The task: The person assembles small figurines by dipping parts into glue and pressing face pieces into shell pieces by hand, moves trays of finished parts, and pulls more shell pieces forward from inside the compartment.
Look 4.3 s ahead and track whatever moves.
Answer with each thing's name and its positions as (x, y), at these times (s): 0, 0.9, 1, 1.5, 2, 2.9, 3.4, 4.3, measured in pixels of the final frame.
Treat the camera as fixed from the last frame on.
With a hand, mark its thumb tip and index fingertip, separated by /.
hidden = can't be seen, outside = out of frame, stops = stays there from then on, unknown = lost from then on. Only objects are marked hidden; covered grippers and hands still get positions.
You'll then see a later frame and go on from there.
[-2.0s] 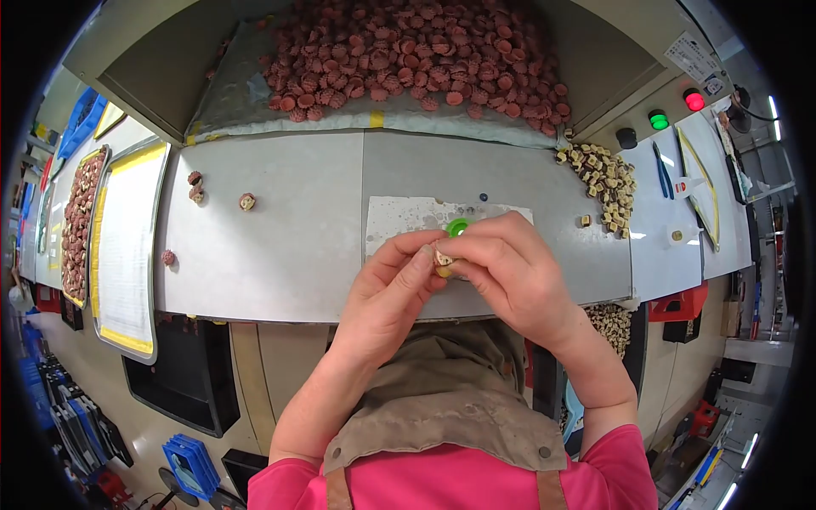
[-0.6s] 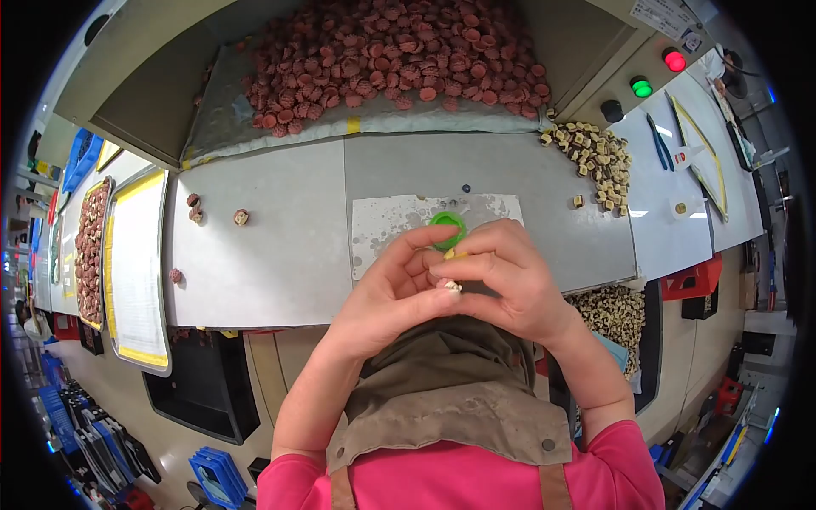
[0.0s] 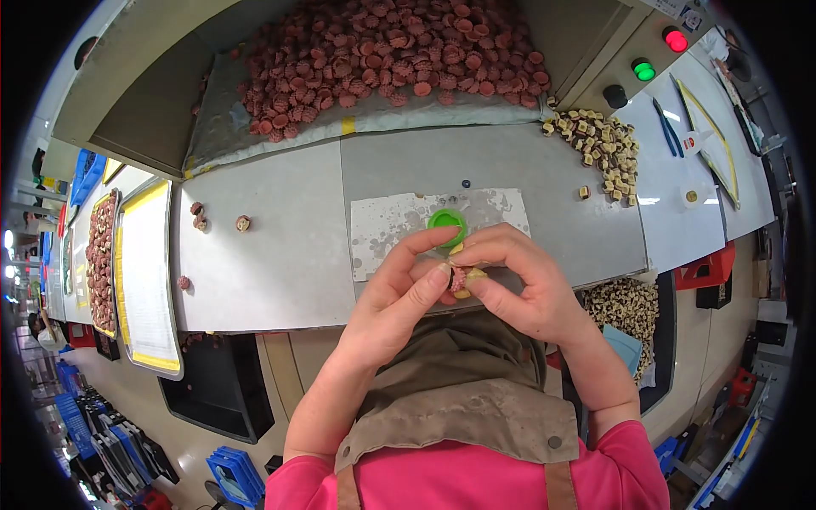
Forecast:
red textured shell piece: (458, 279) (309, 225) (293, 220) (228, 196) stops
red textured shell piece: hidden hidden hidden (365, 123) (386, 254) (405, 249) (408, 247) (421, 250)
cream and brown face piece: (583, 193) (576, 204) (576, 205) (572, 211) (567, 199) (513, 213) (442, 229) (444, 231)
left hand: (440, 270)/(448, 232) (246, 213)/(239, 188) (297, 180)/(293, 154) (394, 126)/(387, 108) (377, 259)/(386, 231) (367, 254)/(389, 229) (381, 260)/(392, 229) (392, 254)/(411, 235)
right hand: (470, 289)/(458, 263) (588, 199)/(593, 182) (587, 200)/(590, 184) (575, 221)/(574, 199) (581, 200)/(572, 182) (523, 224)/(517, 204) (457, 238)/(450, 222) (457, 237)/(446, 223)

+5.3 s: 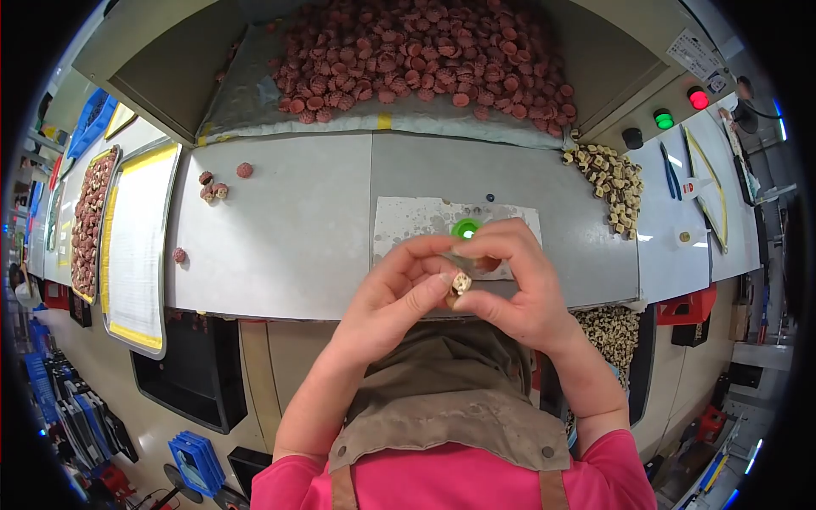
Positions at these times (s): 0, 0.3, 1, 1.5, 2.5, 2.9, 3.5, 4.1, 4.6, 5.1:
red textured shell piece: (454, 280) (460, 295) (458, 283) (455, 276) (287, 218) (230, 199) stops
red textured shell piece: hidden hidden hidden hidden hidden hidden (392, 187) (427, 253) stops
cream and brown face piece: hidden hidden hidden hidden hidden (582, 206) (560, 230) (480, 236) (468, 241) (467, 242)
left hand: (440, 277)/(450, 242) (448, 287)/(454, 236) (448, 288)/(460, 237) (446, 268)/(455, 235) (246, 199)/(245, 186) (375, 104)/(375, 88) (389, 170)/(393, 159) (410, 252)/(425, 233) stops
right hand: (457, 297)/(459, 255) (457, 317)/(450, 282) (452, 310)/(452, 274) (468, 296)/(465, 263) (605, 204)/(610, 189) (579, 214)/(584, 200) (570, 240)/(574, 218) (496, 245)/(491, 229) (486, 249)/(476, 234) (491, 252)/(475, 237)

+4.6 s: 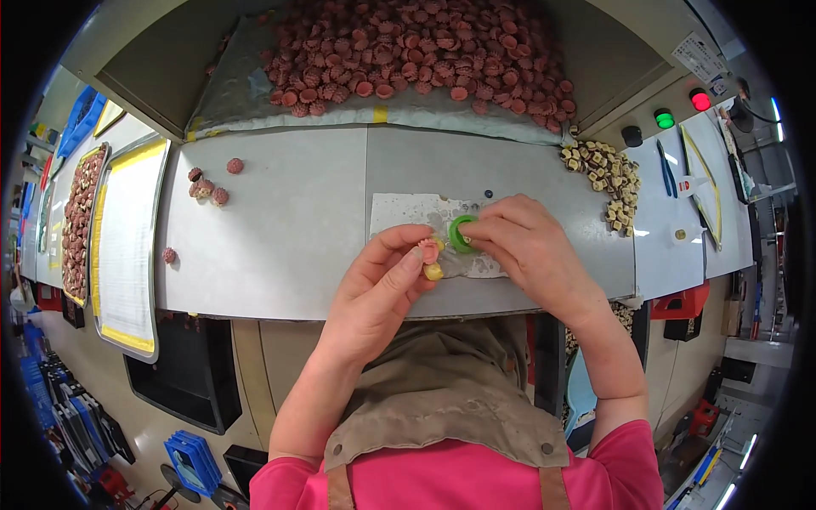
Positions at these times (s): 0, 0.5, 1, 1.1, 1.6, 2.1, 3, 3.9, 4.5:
red textured shell piece: (427, 251) (429, 253) (429, 252) (428, 254) (432, 254) (440, 253) (453, 263) (419, 252) (419, 257)
cream and brown face piece: (467, 238) (466, 240) (472, 233) (473, 232) (452, 254) (448, 251) (464, 261) (468, 238) (467, 233)
left hand: (410, 256)/(423, 231) (412, 254)/(426, 230) (416, 257)/(422, 232) (415, 260)/(421, 233) (410, 250)/(428, 235) (432, 267)/(429, 240) (447, 280)/(435, 249) (401, 252)/(413, 234) (393, 254)/(415, 237)
right hand: (486, 247)/(476, 231) (490, 250)/(474, 235) (485, 240)/(479, 224) (489, 239)/(480, 224) (467, 263)/(458, 241) (459, 265)/(458, 243) (475, 271)/(473, 249) (484, 249)/(479, 229) (483, 240)/(478, 226)

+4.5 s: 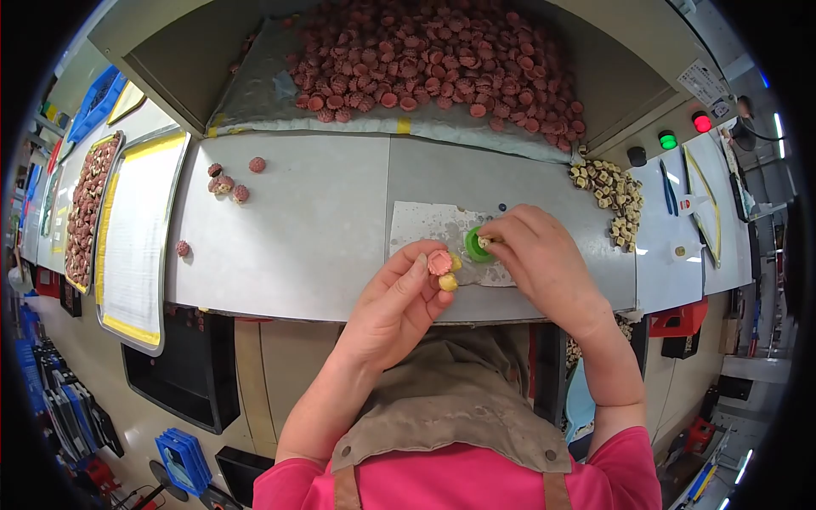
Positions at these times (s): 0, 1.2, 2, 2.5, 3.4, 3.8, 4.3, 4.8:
red textured shell piece: (440, 263) (455, 261) (452, 258) (466, 266) (508, 298) (505, 305) (494, 313) (494, 319)
cream and brown face piece: (483, 242) (460, 262) (462, 256) (469, 270) (537, 304) (539, 313) (519, 311) (513, 317)
left hand: (417, 258)/(437, 244) (442, 265)/(451, 248) (417, 259)/(442, 243) (450, 279)/(455, 253) (507, 296)/(502, 254) (530, 306)/(520, 263) (514, 297)/(512, 270) (512, 306)/(511, 278)
right hand: (498, 249)/(494, 236) (474, 270)/(472, 251) (470, 269)/(467, 243) (473, 280)/(475, 260) (514, 321)/(522, 293) (520, 328)/(529, 295) (521, 328)/(527, 298) (525, 327)/(522, 304)

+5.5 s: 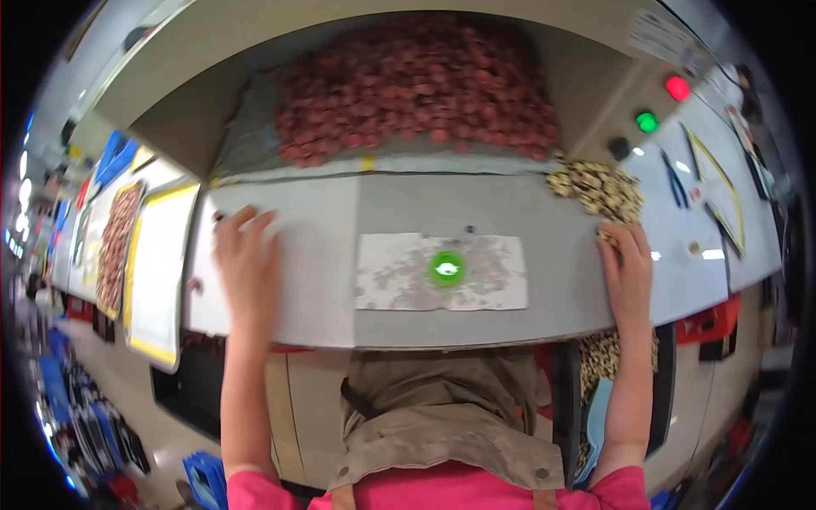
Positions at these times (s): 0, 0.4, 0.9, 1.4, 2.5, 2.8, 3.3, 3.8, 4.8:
red textured shell piece: (317, 286) (238, 251) stops
cream and brown face piece: (603, 236) hidden hidden hidden hidden hidden hidden (512, 257) (433, 265)
left hand: (272, 238)/(269, 217) (377, 154)/(376, 153) (342, 206)/(349, 194) (391, 270)/(413, 245) (401, 288)/(424, 265) (401, 286)/(424, 266) (384, 283)/(411, 252) (384, 278)/(411, 253) unknown
right hand: (605, 243)/(609, 230) (596, 245)/(606, 222) (570, 256)/(575, 235) (551, 256)/(563, 240) (539, 250)/(544, 236) (539, 250)/(543, 236) (542, 235)/(541, 224) (525, 269)/(518, 248) (457, 280)/(442, 262)

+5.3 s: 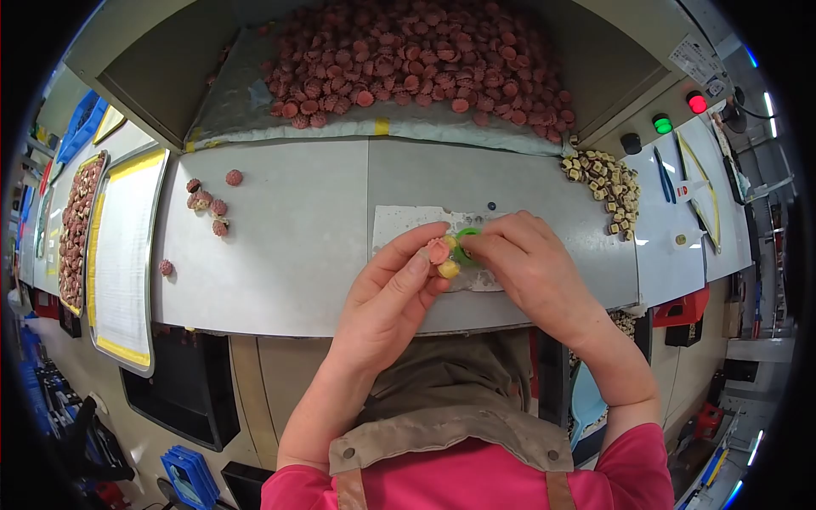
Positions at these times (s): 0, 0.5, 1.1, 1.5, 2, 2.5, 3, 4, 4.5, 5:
red textured shell piece: (437, 251) (434, 254) (448, 255) (449, 256) (475, 289) (480, 286) (477, 290) hidden hidden (246, 187)
cream and brown face piece: (473, 241) (483, 240) (469, 257) (459, 260) (485, 296) (489, 291) (487, 297) hidden hidden hidden
left hand: (419, 255)/(433, 224) (416, 257)/(427, 226) (431, 258)/(441, 235) (442, 271)/(439, 244) (463, 293)/(463, 239) (473, 288)/(474, 242) (472, 294)/(478, 246) (444, 304)/(445, 265) (294, 174)/(299, 147) (465, 115)/(462, 101)
right hand: (492, 263)/(477, 244) (499, 248)/(489, 233) (485, 267)/(475, 244) (469, 270)/(466, 249) (474, 319)/(466, 279) (473, 311)/(473, 280) (479, 320)/(482, 284) (507, 304)/(502, 279) (618, 236)/(623, 224) (611, 245)/(615, 238)

